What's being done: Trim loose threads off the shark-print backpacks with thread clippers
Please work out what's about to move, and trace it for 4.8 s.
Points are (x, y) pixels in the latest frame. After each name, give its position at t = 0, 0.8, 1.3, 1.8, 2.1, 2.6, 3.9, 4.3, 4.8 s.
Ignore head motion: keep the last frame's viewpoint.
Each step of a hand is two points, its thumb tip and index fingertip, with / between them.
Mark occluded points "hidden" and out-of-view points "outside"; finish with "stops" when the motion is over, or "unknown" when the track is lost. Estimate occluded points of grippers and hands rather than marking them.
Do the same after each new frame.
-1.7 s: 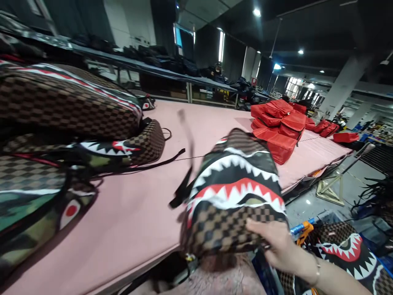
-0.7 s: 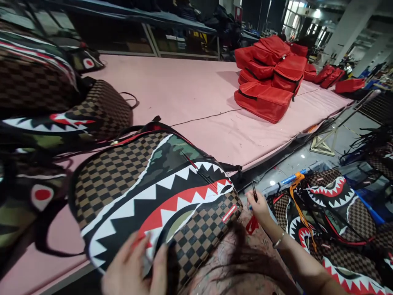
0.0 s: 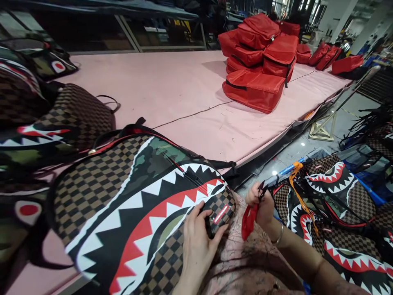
shark-print checkered backpack: (142, 217) (151, 210) (150, 209) (147, 208) (147, 207) (145, 216) (133, 228) (130, 232) (126, 234)
thread clippers with red ribbon: (261, 192) (242, 214) (247, 211) (240, 213) (245, 203) (237, 198) (220, 218) (232, 223) (226, 231)
left hand: (223, 224)/(211, 213) (227, 199)/(226, 204) (225, 194)/(227, 190) (228, 198)/(227, 204) (209, 195)/(208, 196) (211, 223)/(210, 227) (203, 230)/(208, 231) (201, 229)/(206, 234) (201, 231)/(206, 235)
right hand: (258, 188)/(254, 199) (243, 221)/(242, 216) (245, 214)/(246, 218) (236, 216)/(238, 212) (244, 206)/(243, 203) (239, 200)/(235, 196) (226, 213)/(221, 212) (238, 226)/(232, 220) (226, 238)/(225, 230)

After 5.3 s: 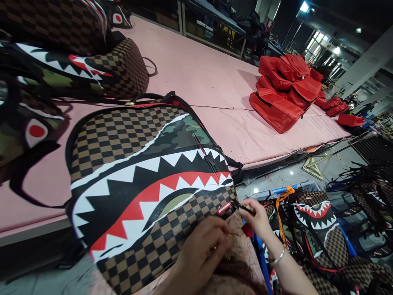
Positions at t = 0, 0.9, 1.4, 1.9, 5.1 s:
shark-print checkered backpack: (149, 188) (150, 185) (150, 187) (149, 192) (168, 187)
thread clippers with red ribbon: (243, 208) (244, 190) (243, 190) (233, 196) hidden
left hand: (225, 237)/(226, 244) (215, 250)/(223, 235) (213, 249)/(222, 234) (210, 252)/(221, 239) unknown
right hand: (239, 212)/(239, 207) (244, 197)/(242, 193) (243, 197)/(242, 192) (230, 206)/(231, 200) (208, 138)/(210, 138)

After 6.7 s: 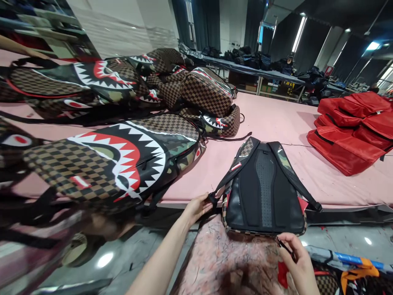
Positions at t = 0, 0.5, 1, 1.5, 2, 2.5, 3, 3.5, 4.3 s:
shark-print checkered backpack: (264, 188) (262, 194) (264, 196) stops
thread clippers with red ribbon: (285, 247) (252, 219) (238, 225) (235, 227) (232, 224) (236, 205) (241, 196) (226, 215) (224, 218)
left hand: (211, 195)/(213, 195) (223, 239)/(219, 216) (218, 225)/(217, 228) (215, 227)/(215, 229) (215, 228)/(214, 231) (222, 231)/(210, 219) (213, 228)/(214, 221) (213, 229)/(217, 221) (215, 229)/(218, 222)
right hand: (280, 247)/(279, 239) (242, 227)/(241, 222) (229, 224)/(229, 226) (236, 231)/(241, 232) (231, 228)/(235, 228) (226, 208)/(229, 211) (236, 201)/(235, 197) (232, 217)/(232, 216) (229, 219)/(229, 219)

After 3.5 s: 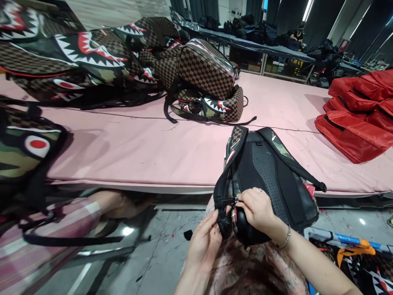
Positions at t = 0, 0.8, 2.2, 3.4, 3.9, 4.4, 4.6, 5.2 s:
thread clippers with red ribbon: (232, 201) (230, 204) (229, 215) (235, 204) (238, 208) (244, 201) (241, 201) (241, 197)
left hand: (219, 213)/(223, 206) (221, 214)/(223, 207) (215, 206)/(216, 200) (223, 215)/(216, 198) (224, 215)/(215, 199) (226, 216)/(216, 197) stops
right hand: (238, 203)/(237, 202) (235, 205)/(235, 205) (237, 219)/(234, 211) (225, 213)/(226, 205) (230, 212)/(231, 212) (239, 205)/(243, 204) (236, 207)/(241, 203) (235, 205)/(240, 201)

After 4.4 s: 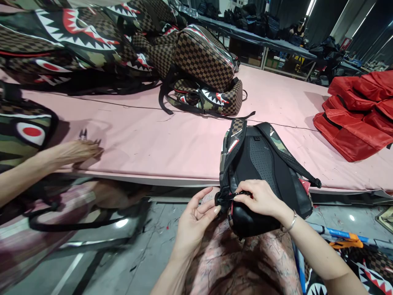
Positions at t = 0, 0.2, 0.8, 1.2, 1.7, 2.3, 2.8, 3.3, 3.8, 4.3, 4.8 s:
shark-print checkered backpack: (266, 176) (265, 176) (265, 175) (265, 176) (266, 180) (267, 185) (264, 184) (264, 179) (267, 179) stops
thread clippers with red ribbon: (239, 194) (237, 194) (237, 190) (236, 193) (231, 201) (229, 196) (236, 208) (223, 225) (233, 219) (238, 215) (227, 222)
left hand: (221, 208)/(211, 189) (221, 207)/(212, 189) (222, 206)/(214, 189) (223, 207)/(212, 193) (218, 208)/(213, 198) (182, 273)/(191, 247) (149, 260)/(151, 227) (210, 241)/(208, 215) (214, 241)/(211, 215) (209, 229)/(208, 244) (218, 230)/(220, 243)
right hand: (235, 198)/(239, 197) (232, 200)/(237, 196) (230, 197)/(236, 194) (230, 200)/(237, 197) (222, 207)/(223, 200) (222, 197)/(225, 200) (230, 213)/(228, 205) (230, 228)/(227, 226) (237, 221)/(234, 223) (242, 219)/(238, 220) (237, 226)/(232, 221)

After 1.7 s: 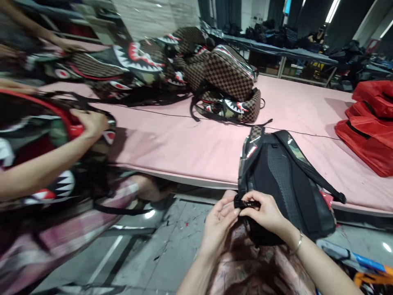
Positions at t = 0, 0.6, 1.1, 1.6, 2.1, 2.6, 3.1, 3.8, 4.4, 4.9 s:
thread clippers with red ribbon: (251, 204) (248, 199) (255, 212) (243, 227) (252, 222) (257, 220) (246, 225) (248, 226) stops
left hand: (239, 210)/(233, 200) (207, 267)/(214, 244) (184, 248)/(183, 220) (232, 241)/(228, 215) (236, 241)/(232, 216) (232, 229)/(230, 243) (239, 231)/(240, 244) (241, 229)/(242, 246) (242, 230)/(242, 243) (237, 230)/(239, 242)
right hand: (242, 209)/(243, 202) (242, 200)/(244, 203) (249, 216)/(247, 208) (250, 231)/(247, 228) (256, 225)/(253, 226) (261, 224)/(256, 224) (256, 230)/(251, 224) (259, 230)/(255, 228) stops

